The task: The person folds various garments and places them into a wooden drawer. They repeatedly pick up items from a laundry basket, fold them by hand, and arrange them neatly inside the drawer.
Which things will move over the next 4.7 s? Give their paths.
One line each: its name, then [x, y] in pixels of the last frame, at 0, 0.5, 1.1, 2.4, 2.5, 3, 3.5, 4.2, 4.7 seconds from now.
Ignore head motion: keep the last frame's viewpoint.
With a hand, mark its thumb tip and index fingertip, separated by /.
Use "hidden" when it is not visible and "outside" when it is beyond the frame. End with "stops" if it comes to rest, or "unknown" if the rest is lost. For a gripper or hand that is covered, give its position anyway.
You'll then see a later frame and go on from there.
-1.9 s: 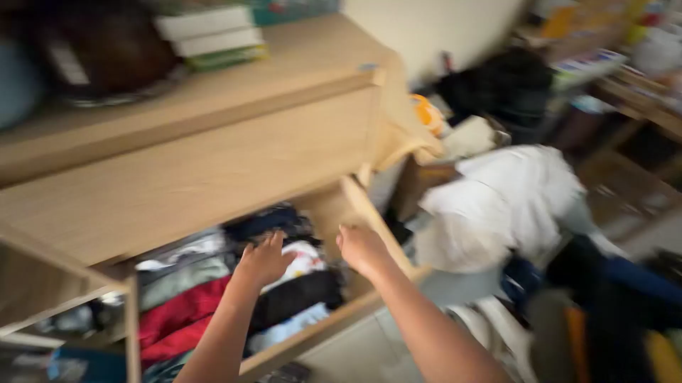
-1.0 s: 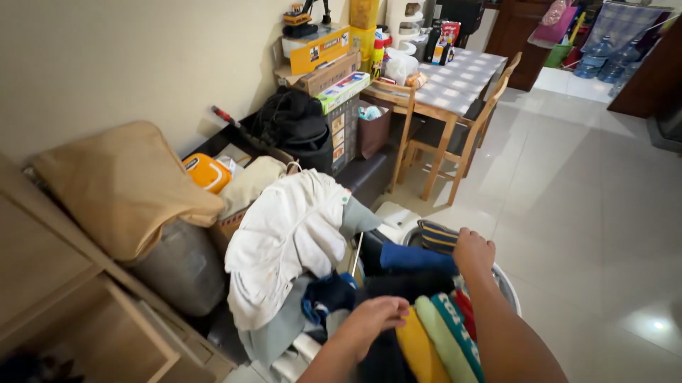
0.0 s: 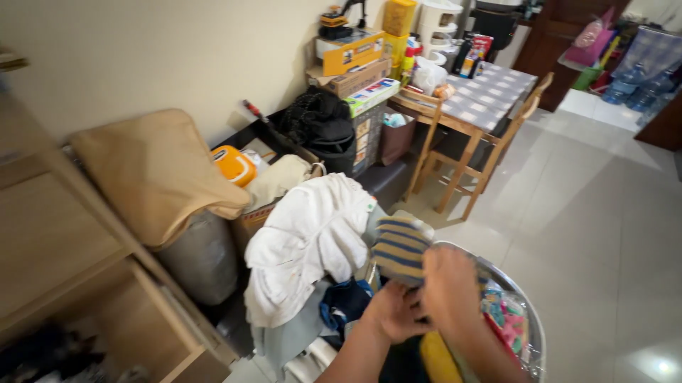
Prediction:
navy garment with yellow stripes: [405, 253] [219, 331] outside outside outside outside stops
teal garment with white lettering: [472, 356] [472, 356] [472, 356] [472, 356] [472, 356] [472, 356] [472, 356] [477, 334] [372, 300]
left hand: [400, 277]/[418, 280] [211, 306]/[236, 296] outside/[44, 381] outside outside outside/[22, 362] [294, 324]/[300, 323] [415, 339]/[423, 340] [382, 298]/[388, 297]
right hand: [431, 279]/[429, 264] [236, 314]/[237, 305] outside/[46, 354] outside/[30, 355] [23, 375]/[48, 346] [76, 349]/[95, 322] [384, 288]/[385, 281] [480, 342]/[485, 322] [381, 313]/[390, 293]

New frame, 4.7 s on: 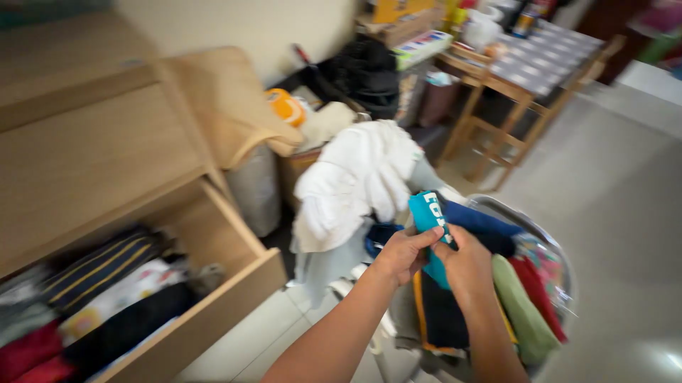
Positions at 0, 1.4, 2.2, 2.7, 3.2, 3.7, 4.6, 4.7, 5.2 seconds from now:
navy garment with yellow stripes: [101, 271] [93, 266] [112, 263] [227, 245] [230, 269] [229, 276] [210, 256] stops
teal garment with white lettering: [432, 229] [63, 310] [115, 335] [119, 334] [119, 335] [112, 331] [125, 285] [118, 283] [125, 279]
left hand: [438, 230]/[440, 232] [60, 290]/[70, 274] [108, 304]/[128, 288] [118, 301]/[137, 284] [120, 298]/[139, 283] [117, 294]/[135, 277] [100, 289]/[104, 283] [107, 282]/[111, 278] [131, 291]/[121, 282]
right hand: [434, 243]/[443, 229] [132, 257]/[145, 233] [129, 277]/[146, 247] [228, 249]/[242, 242] [233, 278]/[253, 247] [218, 277]/[244, 258] [173, 258]/[178, 258] [158, 262]/[165, 256] [149, 282]/[168, 266]

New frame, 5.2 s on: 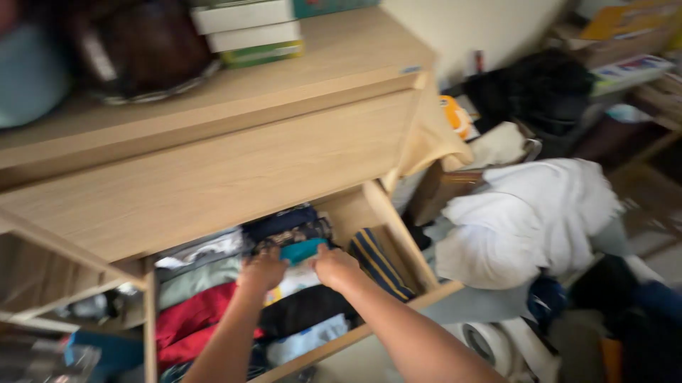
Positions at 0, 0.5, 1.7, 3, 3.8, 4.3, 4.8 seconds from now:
black folded garment: hidden outside [479, 244] [291, 225] [272, 221] stops
orange folded garment: [612, 360] [612, 360] [612, 360] [612, 360] [612, 360] [624, 353] [643, 340]
left hand: [289, 258]/[278, 246] [529, 287]/[521, 290] [486, 235]/[480, 222] [281, 230]/[278, 226] [449, 243]/[433, 240] [564, 354]/[563, 357] [601, 330]/[601, 340]
right hand: [310, 258]/[322, 245] [605, 296]/[602, 294] [506, 270]/[489, 257] [302, 226]/[303, 215] [471, 220]/[476, 210] [597, 369]/[605, 361] [617, 357]/[637, 337]

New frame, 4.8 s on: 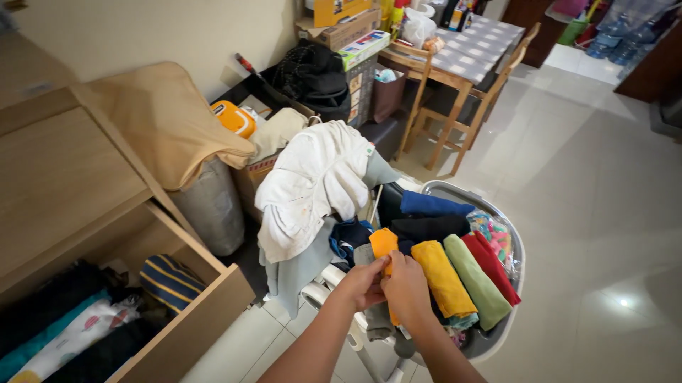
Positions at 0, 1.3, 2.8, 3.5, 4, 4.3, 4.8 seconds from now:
navy garment with yellow stripes: [173, 283] [173, 283] [173, 283] [173, 283] [173, 283] [173, 283] [182, 309]
orange folded garment: [386, 255] [49, 313] [31, 305] stops
grey folded garment: [367, 266] [367, 266] [367, 266] [372, 287] [182, 239] [159, 231] [167, 259]
left hand: [383, 259]/[391, 266] [40, 311]/[57, 304] [202, 259]/[206, 257] [365, 283]/[367, 287] [232, 231]/[220, 235] [203, 254]/[210, 253] [225, 300]/[227, 288]
right hand: [387, 276]/[393, 253] [133, 279]/[136, 270] [241, 235]/[239, 235] [370, 282]/[383, 270] [228, 272]/[232, 244] [203, 250]/[217, 223] [221, 268]/[221, 256]

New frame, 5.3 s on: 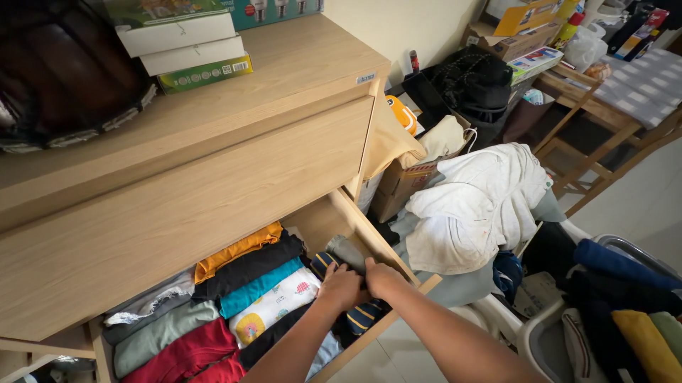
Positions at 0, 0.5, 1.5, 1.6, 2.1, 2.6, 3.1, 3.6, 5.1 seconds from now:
navy garment with yellow stripes: [350, 298] [353, 303] [330, 262] [329, 262] [329, 268] [336, 281] [352, 302] [357, 300] [343, 280]
grey folded garment: [351, 256] [342, 255] [347, 246] [345, 246] [344, 247] [338, 249] [333, 251] [337, 252] [357, 262]
yellow folded garment: [647, 347] [647, 347] [616, 335] [618, 339] [651, 342] [485, 248] [354, 249] [361, 251] [383, 268]
navy garment with white trim: [603, 338] [603, 338] [603, 338] [603, 338] [603, 338] [603, 338] [603, 338] [603, 338] [581, 315]
left hand: [368, 294]/[361, 288] [367, 271]/[363, 268] [364, 270]/[358, 258] [363, 272]/[357, 262] [367, 273]/[359, 263] [370, 274]/[362, 265] [375, 283]/[366, 264] [354, 265]/[356, 264] [555, 333]/[545, 341]
right hand: [374, 285]/[372, 263] [368, 292]/[364, 273] [600, 341]/[613, 335] [602, 334]/[617, 316] [628, 338]/[637, 326] [482, 255]/[472, 228] [369, 248]/[370, 248] [371, 268]/[371, 262] [578, 338]/[599, 329]

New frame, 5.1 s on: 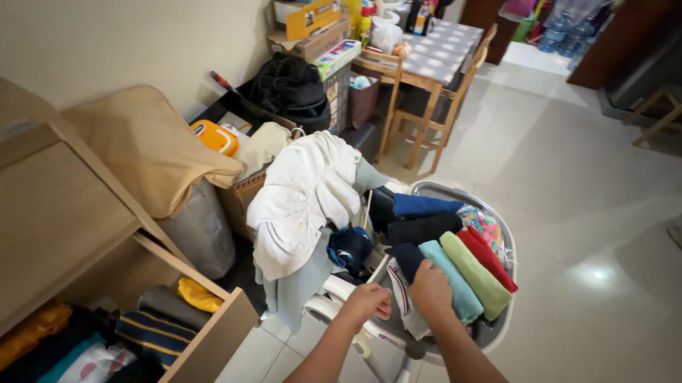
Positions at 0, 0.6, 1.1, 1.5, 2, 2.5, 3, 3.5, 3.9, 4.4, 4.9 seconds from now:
navy garment with white trim: [409, 264] [259, 269] [149, 306] [121, 290] [133, 292] [165, 306] [138, 308] [136, 298] [135, 290] stops
light blue folded garment: [451, 280] [451, 280] [451, 280] [451, 280] [451, 280] [451, 280] [451, 280] [451, 280] [451, 280] [432, 256] [369, 250]
left hand: [389, 291]/[387, 301] [262, 243]/[269, 243] [123, 286]/[136, 290] [112, 310]/[119, 303] [116, 300]/[119, 283] [154, 313]/[158, 314] [154, 318]/[140, 306] [147, 311]/[143, 303] [290, 277]/[286, 274] [418, 286]/[419, 288] [380, 250]/[382, 257]
right hand: [417, 284]/[428, 268] [264, 286]/[277, 252] [140, 310]/[152, 299] [161, 286]/[154, 268] [155, 282]/[135, 280] [183, 296]/[174, 303] [140, 307]/[137, 296] [136, 303]/[128, 288] [298, 248]/[302, 237] [437, 275]/[446, 264] [384, 283]/[388, 257]

